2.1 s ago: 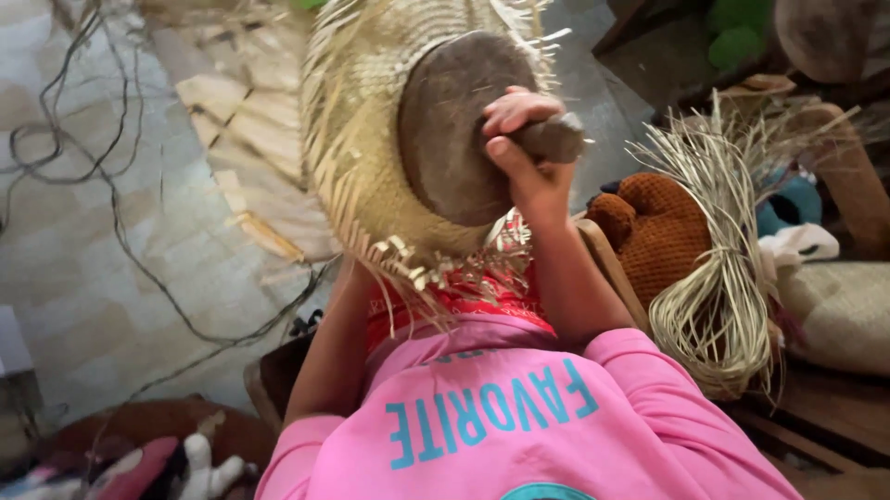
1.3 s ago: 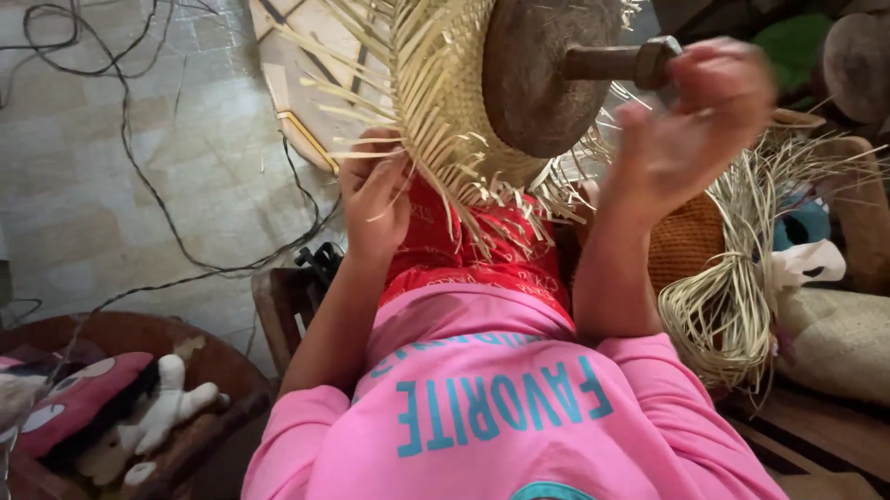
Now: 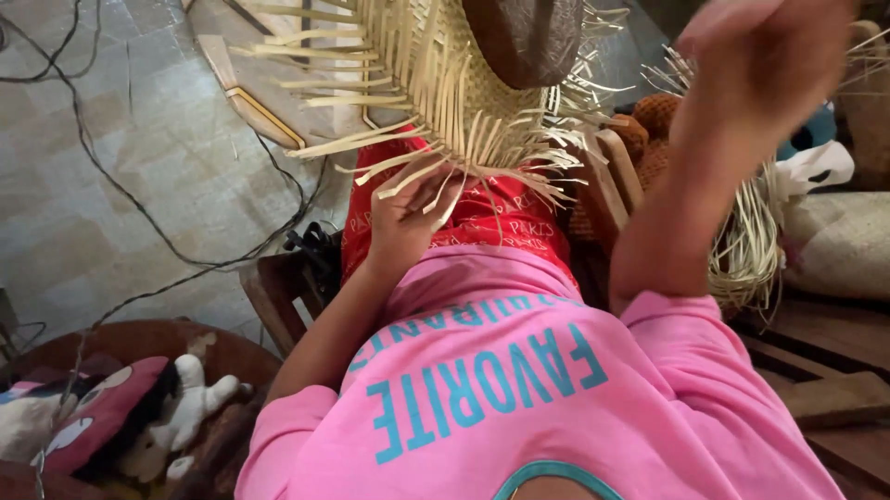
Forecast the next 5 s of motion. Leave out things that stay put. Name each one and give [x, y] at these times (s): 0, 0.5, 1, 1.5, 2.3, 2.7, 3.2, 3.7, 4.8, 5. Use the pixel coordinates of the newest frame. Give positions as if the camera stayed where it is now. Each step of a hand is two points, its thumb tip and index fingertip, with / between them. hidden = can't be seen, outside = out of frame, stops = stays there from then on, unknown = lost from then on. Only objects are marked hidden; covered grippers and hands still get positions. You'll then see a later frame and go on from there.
woven straw hat: [452, 69] [445, 67] [454, 72] [453, 70] [454, 71] [449, 69] [450, 65] [451, 68] [433, 59] [438, 57]
left hand: [457, 188]/[449, 157] [459, 174]/[450, 153] [457, 169]/[452, 155] [462, 167]/[455, 156] [450, 174]/[441, 157] [455, 167]/[452, 151] [458, 162]/[445, 157] [456, 167]/[446, 153] [462, 157]/[446, 155] [462, 158]/[448, 158]
right hand: [649, 54]/[655, 65] [481, 166]/[495, 161] [500, 166]/[511, 171] [483, 177]/[504, 178] [505, 167]/[523, 163] [463, 174]/[513, 175] [480, 180]/[494, 173] [514, 182]/[531, 182] [482, 168]/[511, 174] [484, 168]/[519, 176]

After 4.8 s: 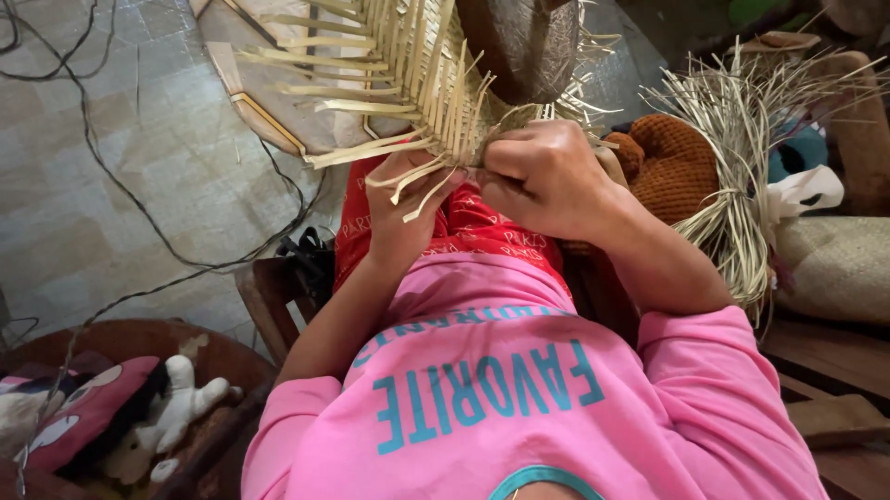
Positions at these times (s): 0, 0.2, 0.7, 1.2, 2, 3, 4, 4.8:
left hand: [463, 171]/[448, 168] [463, 171]/[449, 171] [458, 170]/[451, 166] [476, 183]/[453, 155] [478, 183]/[465, 147] [468, 173]/[451, 157] [466, 173]/[452, 160] [463, 177]/[441, 168]
right hand: [482, 182]/[510, 189] [484, 182]/[518, 191] [498, 172]/[526, 185] [479, 191]/[477, 191] [489, 175]/[496, 174] [525, 168]/[535, 171] [491, 175]/[513, 179] [497, 177]/[513, 184]

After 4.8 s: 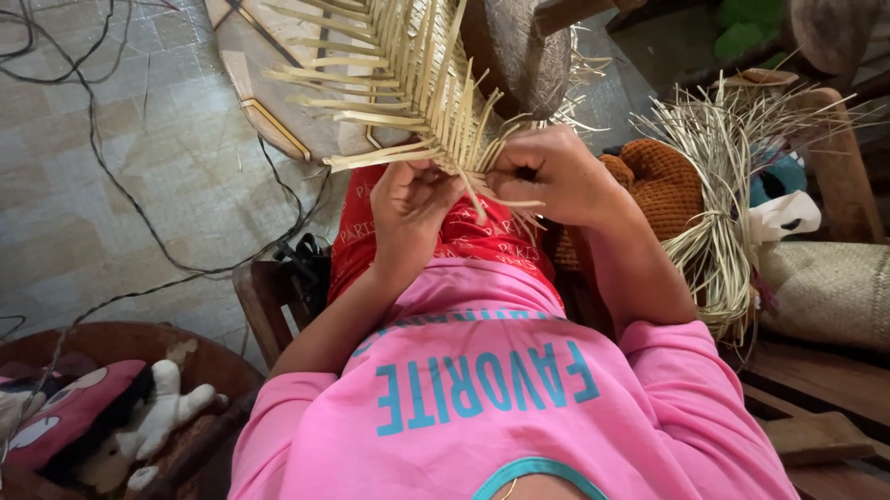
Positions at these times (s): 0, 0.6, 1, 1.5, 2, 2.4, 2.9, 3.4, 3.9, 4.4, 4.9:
left hand: [462, 182]/[442, 173] [454, 179]/[443, 174] [448, 168]/[443, 166] [462, 180]/[448, 173] [458, 178]/[446, 174] [456, 175]/[446, 168] [456, 174]/[446, 168] [458, 173]/[451, 167] [447, 167]/[447, 168] stops
right hand: [494, 183]/[509, 190] [504, 185]/[513, 193] [506, 188]/[525, 204] [485, 186]/[487, 171] [475, 191]/[486, 181] [489, 177]/[494, 178] [468, 182]/[471, 178] [466, 178]/[489, 186] [472, 179]/[499, 193] [488, 167]/[497, 169] [463, 180]/[488, 179]

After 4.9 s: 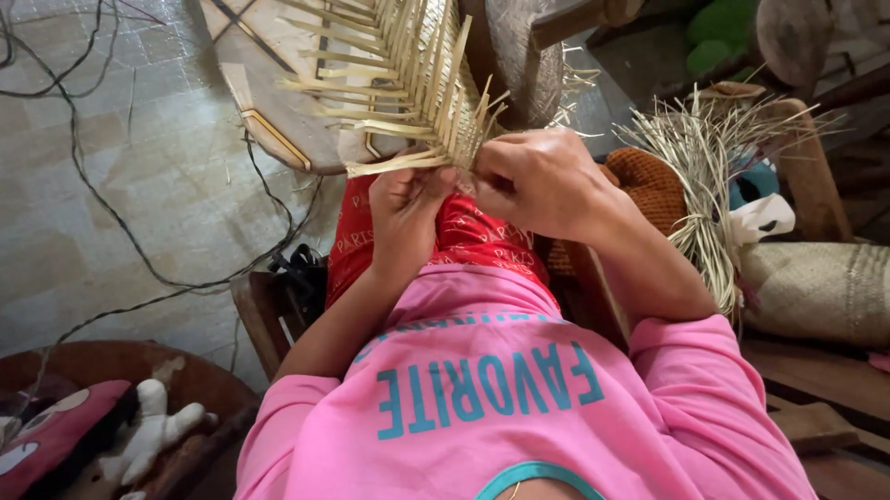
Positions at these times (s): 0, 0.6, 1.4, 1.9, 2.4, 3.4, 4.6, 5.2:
left hand: [457, 168]/[461, 171] [456, 169]/[451, 165] [451, 167]/[448, 163] [457, 173]/[454, 160] [455, 176]/[458, 170] [459, 171]/[455, 160] [439, 164]/[430, 168] [435, 165]/[430, 171]
right hand: [475, 184]/[500, 184] [502, 147]/[506, 150] [459, 81]/[465, 78] [468, 79]/[465, 86] [489, 155]/[498, 151] [473, 177]/[489, 181] [461, 180]/[484, 187] [475, 167]/[487, 181]

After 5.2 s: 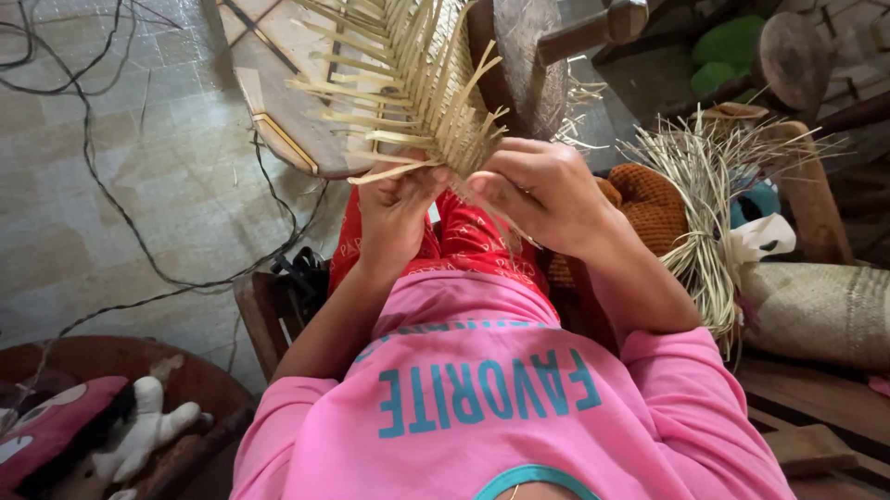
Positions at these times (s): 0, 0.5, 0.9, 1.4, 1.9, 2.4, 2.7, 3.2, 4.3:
left hand: [441, 174]/[436, 180] [448, 171]/[441, 175] [438, 169]/[433, 170] [436, 165]/[439, 164] [442, 164]/[443, 159] [438, 176]/[442, 163] [442, 183]/[438, 167] [462, 188]/[443, 176] [453, 194]/[445, 177]
right hand: [480, 177]/[491, 191] [459, 185]/[484, 193] [461, 189]/[485, 193] [522, 242]/[518, 231] [597, 443]/[541, 409] [597, 465]/[514, 429] [608, 434]/[514, 422] [633, 430]/[535, 451] [610, 452]/[519, 476]

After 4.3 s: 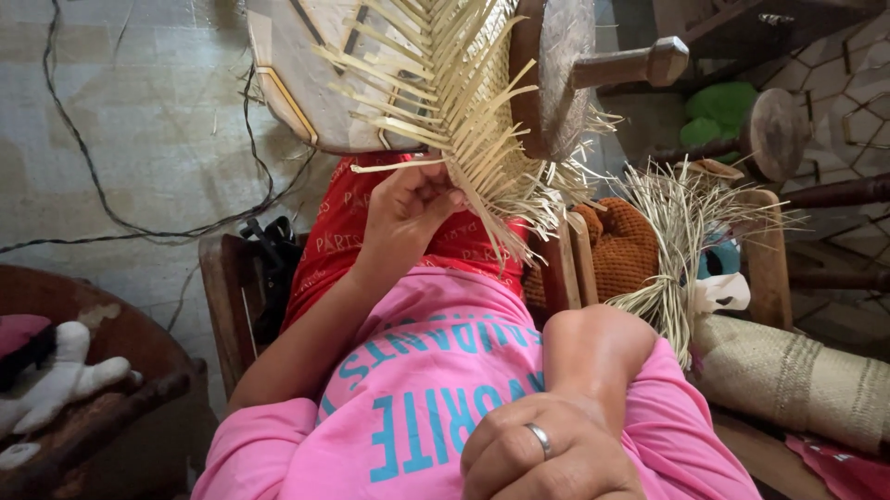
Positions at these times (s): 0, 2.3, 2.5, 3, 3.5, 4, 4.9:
woven straw hat: [480, 100] [461, 121] [448, 117] [440, 105] [458, 105] [466, 102] [468, 85]
left hand: [462, 197]/[458, 178] [428, 188]/[439, 171] [433, 177]/[441, 165] [439, 180]/[434, 167] [452, 169]/[445, 171] [460, 168]/[443, 171] [451, 158]/[440, 153]
right hand: outside [527, 280]/[527, 269] [482, 201]/[471, 208] [456, 175]/[452, 210] [480, 185]/[489, 211] [480, 197]/[492, 221] [472, 182]/[487, 186]

